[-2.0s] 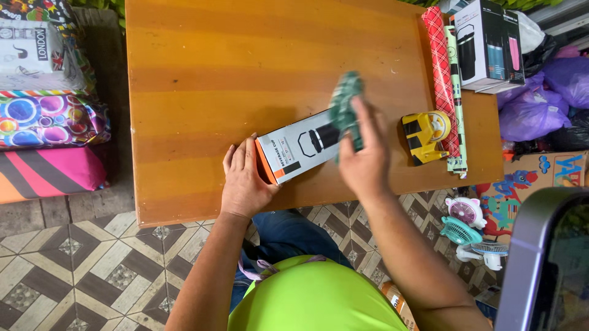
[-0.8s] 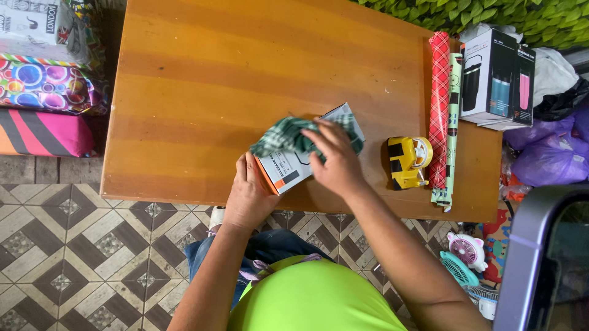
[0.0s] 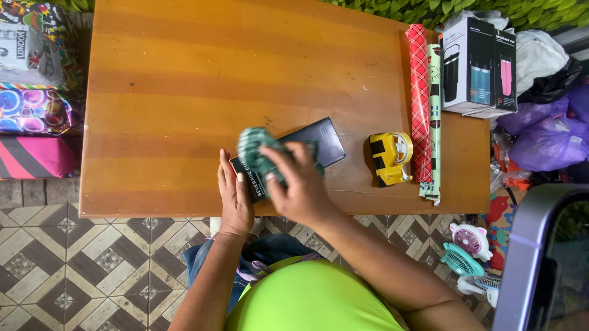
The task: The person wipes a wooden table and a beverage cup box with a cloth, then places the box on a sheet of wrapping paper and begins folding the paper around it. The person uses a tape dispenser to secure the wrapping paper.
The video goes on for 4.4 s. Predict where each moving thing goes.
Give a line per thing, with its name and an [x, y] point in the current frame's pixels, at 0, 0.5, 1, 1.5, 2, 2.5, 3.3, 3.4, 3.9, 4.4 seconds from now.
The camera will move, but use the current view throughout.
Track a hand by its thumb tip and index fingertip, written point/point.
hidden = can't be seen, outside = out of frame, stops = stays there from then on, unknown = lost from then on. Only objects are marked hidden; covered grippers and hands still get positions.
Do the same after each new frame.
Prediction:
grey and black beverage cup box: [290, 156] [285, 161] [288, 158] [287, 162] [285, 163] [289, 161] [291, 143] [293, 141] [285, 149] [286, 141]
green plaid cloth: [265, 156] [297, 132] [269, 149] [323, 121] [284, 139] [333, 115] [267, 146] [237, 165] [313, 107] [228, 179]
left hand: [237, 176]/[226, 154] [244, 174]/[232, 155] [246, 173]/[237, 156] [247, 173]/[233, 155] [246, 175]/[231, 157] [274, 204]/[229, 156] [262, 175]/[226, 151] [264, 190]/[236, 157] [272, 197]/[230, 159] [266, 199]/[244, 165]
right hand: [272, 175]/[266, 150] [303, 153]/[305, 132] [281, 171]/[274, 147] [330, 138]/[333, 116] [294, 159]/[290, 134] [342, 138]/[343, 118] [283, 169]/[277, 145] [259, 184]/[248, 159] [324, 121]/[325, 101] [256, 188]/[243, 167]

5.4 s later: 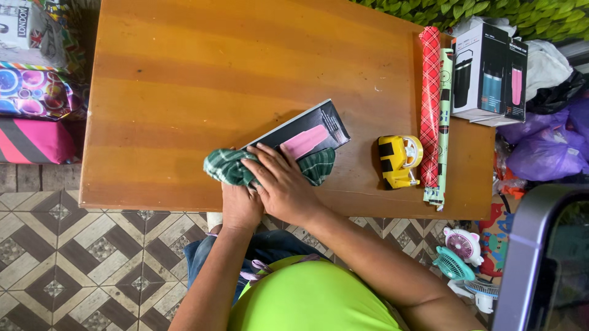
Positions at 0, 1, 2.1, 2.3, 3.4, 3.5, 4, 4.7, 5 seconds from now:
grey and black beverage cup box: [296, 142] [291, 148] [289, 153] [289, 147] [284, 136] [285, 140] [290, 134] stops
green plaid cloth: [239, 166] [273, 140] [323, 114] [377, 130] [345, 103] [304, 106] [346, 101] [361, 134] [361, 134]
yellow tape dispenser: [399, 161] [399, 161] [399, 161] [399, 161] [399, 161] [399, 161] [399, 161] [411, 156] [430, 159]
left hand: [256, 172]/[253, 156] [259, 167]/[237, 150] [260, 166]/[239, 150] [252, 164]/[234, 153] [228, 146]/[228, 147] [230, 147]/[229, 149] [232, 150]/[232, 153] [272, 165]/[252, 152] [269, 166]/[250, 153]
right hand: [257, 184]/[249, 159] [285, 159]/[283, 135] [336, 132]/[339, 118] [385, 130]/[384, 126] [349, 115]/[355, 96] [307, 139]/[309, 116] [351, 119]/[357, 102] [392, 178]/[416, 169] [406, 176]/[432, 170]

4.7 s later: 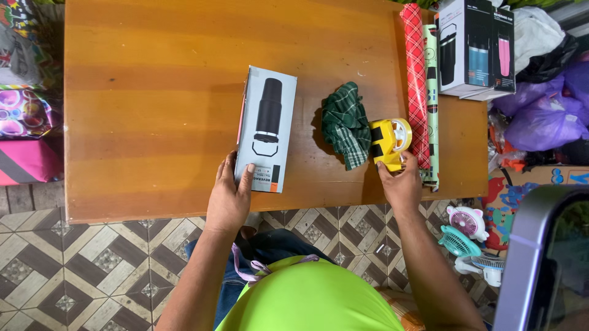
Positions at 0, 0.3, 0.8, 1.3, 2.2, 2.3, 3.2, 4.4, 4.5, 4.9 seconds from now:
grey and black beverage cup box: [267, 129] [265, 128] [306, 137] [361, 138] [378, 129] [378, 129] [383, 133] stops
green plaid cloth: [345, 123] [345, 123] [347, 122] [437, 134] [364, 153] [333, 162] [342, 172] [415, 185] stops
yellow tape dispenser: [390, 142] [409, 143] [424, 136] stops
left hand: [251, 165]/[232, 153] [249, 166]/[230, 154] [300, 169]/[272, 156] [357, 170]/[329, 151] [342, 130]/[349, 123] [301, 133]/[318, 150] [346, 190]/[328, 176] [281, 166]/[261, 139] [270, 172]/[250, 145] [258, 179]/[239, 155]
right hand: [379, 164]/[403, 153] [394, 161]/[420, 152] [340, 157]/[356, 134] [462, 147]/[463, 140] [374, 181]/[386, 169] [357, 177]/[367, 155] [373, 168]/[408, 147] [408, 185]/[437, 179] [436, 187]/[455, 179] [432, 158]/[435, 155]

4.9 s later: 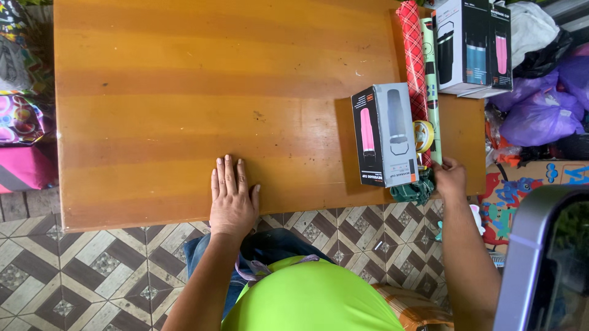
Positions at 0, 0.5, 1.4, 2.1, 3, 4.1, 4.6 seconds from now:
light green patterned wrapping paper roll: [432, 94] [484, 78] [239, 95] [218, 108] [215, 104] [184, 104] [204, 106]
left hand: [257, 185]/[237, 161] [256, 186]/[237, 161] [262, 174]/[243, 144] [246, 184]/[250, 160] [219, 180]/[213, 156] [128, 165]/[117, 136] [148, 166]/[133, 147]
right hand: [432, 158]/[435, 155] [490, 151]/[487, 150] [273, 174]/[277, 155] [272, 160]/[269, 133] [263, 161]/[265, 145] [257, 163]/[263, 140] [282, 157]/[289, 137]

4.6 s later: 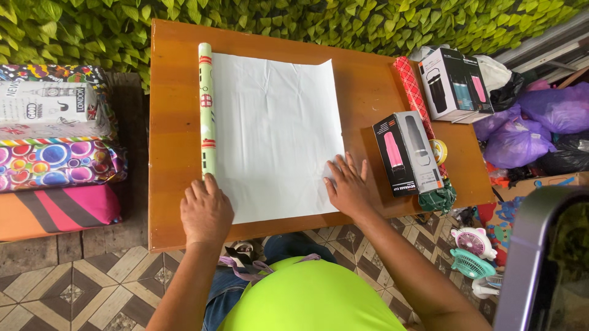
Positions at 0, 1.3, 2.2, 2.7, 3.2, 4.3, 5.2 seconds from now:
yellow tape dispenser: [438, 153] [438, 153] [438, 153] [438, 153] [438, 153] [439, 159] [472, 145]
light green patterned wrapping paper roll: [271, 138] [274, 144] [274, 144] [278, 145] [283, 143] stops
left hand: [217, 193]/[204, 177] [186, 198]/[175, 175] [178, 200]/[173, 181] [255, 198]/[218, 173] [257, 198]/[221, 174] stops
right hand: [326, 179]/[329, 162] [345, 179]/[357, 159] [355, 176]/[367, 159] [357, 174]/[364, 159] [454, 166]/[458, 161] [424, 190]/[429, 175] [458, 163]/[470, 156]

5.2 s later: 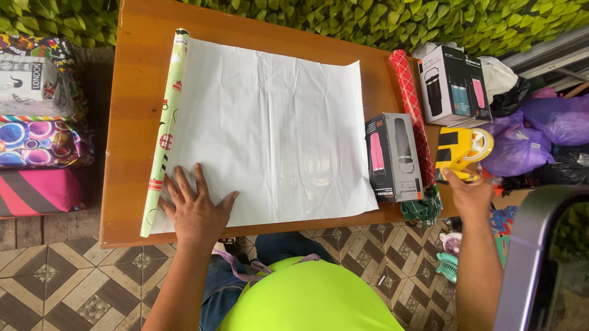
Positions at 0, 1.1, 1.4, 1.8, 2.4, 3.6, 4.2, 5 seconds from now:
green plaid cloth: [421, 208] [421, 208] [421, 208] [421, 208] [421, 208] [305, 177] [351, 171] [292, 169]
yellow tape dispenser: [461, 152] [351, 123] [355, 123] [354, 118] stops
left hand: [236, 195]/[196, 166] [236, 196]/[197, 169] [234, 196]/[197, 169] [233, 193]/[198, 169] [182, 180]/[149, 157] [176, 191]/[149, 163] [175, 191]/[148, 164] [173, 194]/[147, 167]
right hand: [447, 168]/[460, 162] [345, 139]/[350, 136] [348, 139]/[353, 137] [329, 185]/[347, 165] [347, 195]/[354, 183] [304, 197]/[300, 174] [351, 185]/[358, 161] [290, 187]/[290, 159]

